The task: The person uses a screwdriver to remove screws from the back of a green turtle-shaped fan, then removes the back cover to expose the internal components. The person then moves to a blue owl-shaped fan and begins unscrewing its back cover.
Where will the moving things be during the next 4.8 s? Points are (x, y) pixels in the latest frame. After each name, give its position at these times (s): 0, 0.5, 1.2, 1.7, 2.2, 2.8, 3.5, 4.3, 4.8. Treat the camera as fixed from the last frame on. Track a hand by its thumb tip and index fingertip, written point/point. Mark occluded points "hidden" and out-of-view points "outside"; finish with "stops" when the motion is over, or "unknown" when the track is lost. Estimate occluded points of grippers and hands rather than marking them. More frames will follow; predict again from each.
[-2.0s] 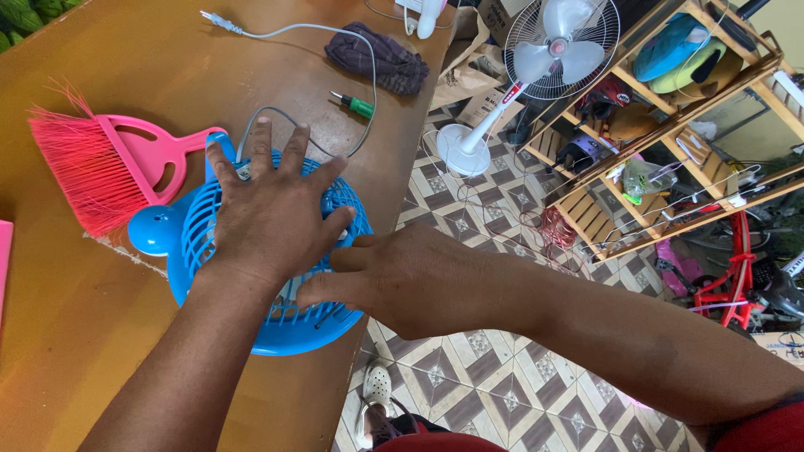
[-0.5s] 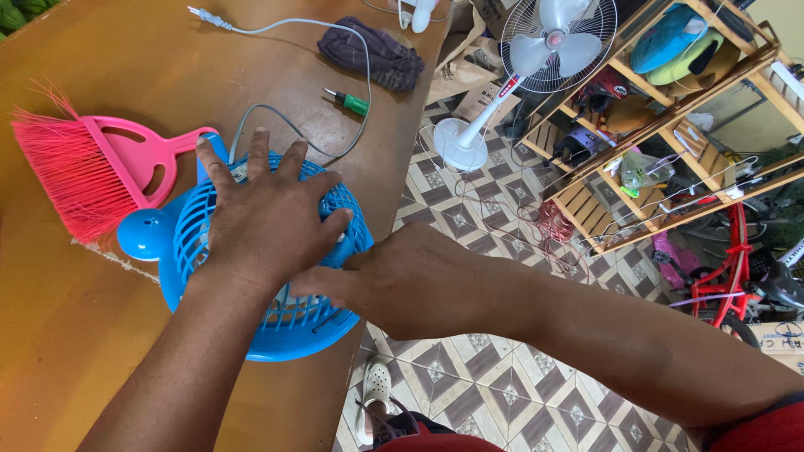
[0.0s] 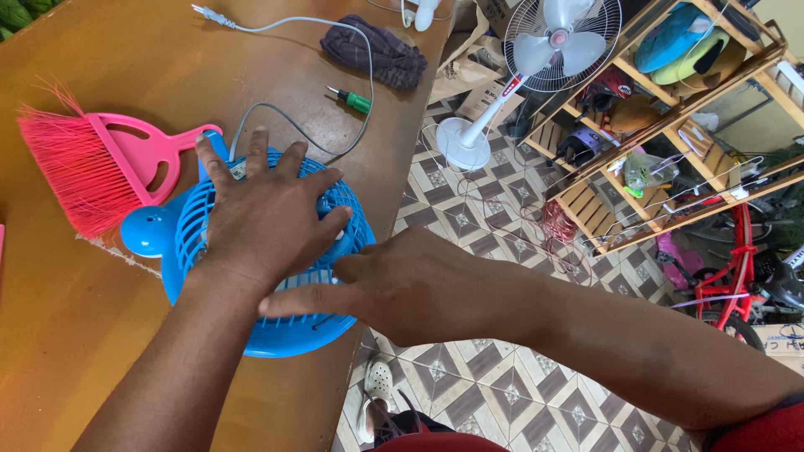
blue plastic fan: (264, 252) (263, 249) (261, 250) (266, 249) (275, 251) (269, 265) (287, 239) (301, 248) (303, 251)
yellow and black screwdriver: hidden hidden hidden hidden hidden (428, 77) (349, 70) (285, 101) (289, 143)
left hand: (344, 214)/(337, 176) (340, 214)/(329, 173) (341, 215)/(328, 173) (343, 213)/(329, 172) (345, 225)/(332, 173) (344, 215)/(247, 159) (360, 209)/(297, 153) (301, 182)/(267, 169) (300, 182)/(267, 172)
right hand: (358, 310)/(274, 307) (368, 300)/(275, 301) (366, 293)/(260, 299) (364, 299)/(311, 276) (346, 331)/(315, 313) (447, 85)/(425, 66) (355, 71)/(341, 70) (292, 96)/(280, 100) (288, 128)/(263, 143)

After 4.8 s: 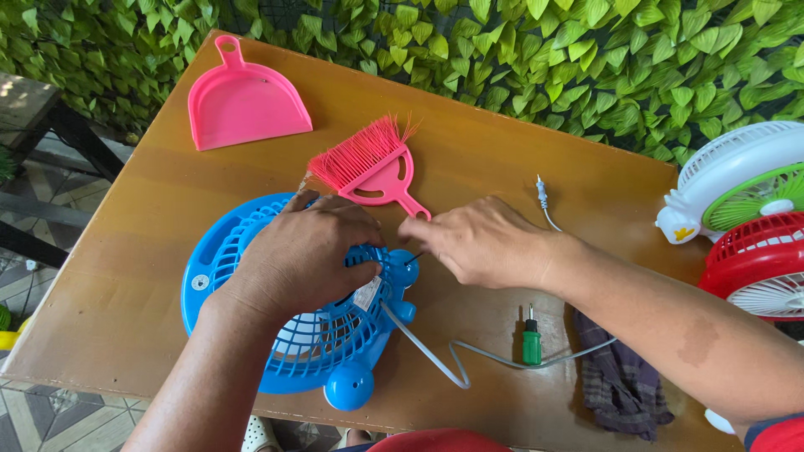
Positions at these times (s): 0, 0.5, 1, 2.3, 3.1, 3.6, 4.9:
yellow and black screwdriver: (418, 255) (421, 253) (425, 241) (419, 254) (427, 255) (427, 256) (439, 248)
left hand: (371, 274)/(377, 243) (370, 279)/(382, 248) (413, 264)/(427, 239) (368, 250)/(350, 209) (370, 249)/(352, 209) (379, 250)/(352, 210) (366, 236)/(329, 201)
right hand: (434, 250)/(408, 233) (444, 251)/(401, 239) (424, 252)/(407, 190) (417, 244)/(387, 213) (430, 246)/(397, 208) (429, 247)/(399, 221) (441, 260)/(414, 236)

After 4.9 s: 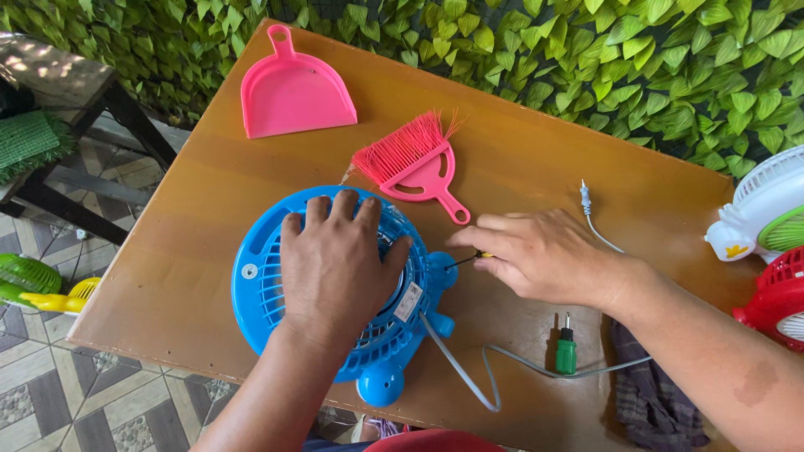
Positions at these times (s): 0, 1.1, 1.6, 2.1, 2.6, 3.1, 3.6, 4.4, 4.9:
blue plastic fan: (337, 286) (334, 276) (334, 276) (336, 279) (338, 285) (336, 295) (314, 299) (297, 294) (301, 295)
yellow and black screwdriver: (479, 256) (450, 172) (439, 177) (436, 180) (417, 200) (426, 197) (414, 194) (389, 187) (402, 196)
left hand: (407, 241)/(370, 202) (408, 251)/(384, 204) (409, 251)/(385, 204) (410, 254)/(386, 207) (410, 254)/(384, 210) (413, 257)/(384, 214) (391, 258)/(368, 221) (383, 292)/(384, 251) (378, 283)/(381, 252)
right hand: (480, 268)/(453, 242) (440, 181)/(445, 172) (433, 184)/(437, 175) (430, 187)/(436, 178) (430, 197)/(405, 180) (420, 188)/(399, 165) (394, 194)/(360, 156) (371, 191)/(329, 137) (405, 187)/(379, 141)

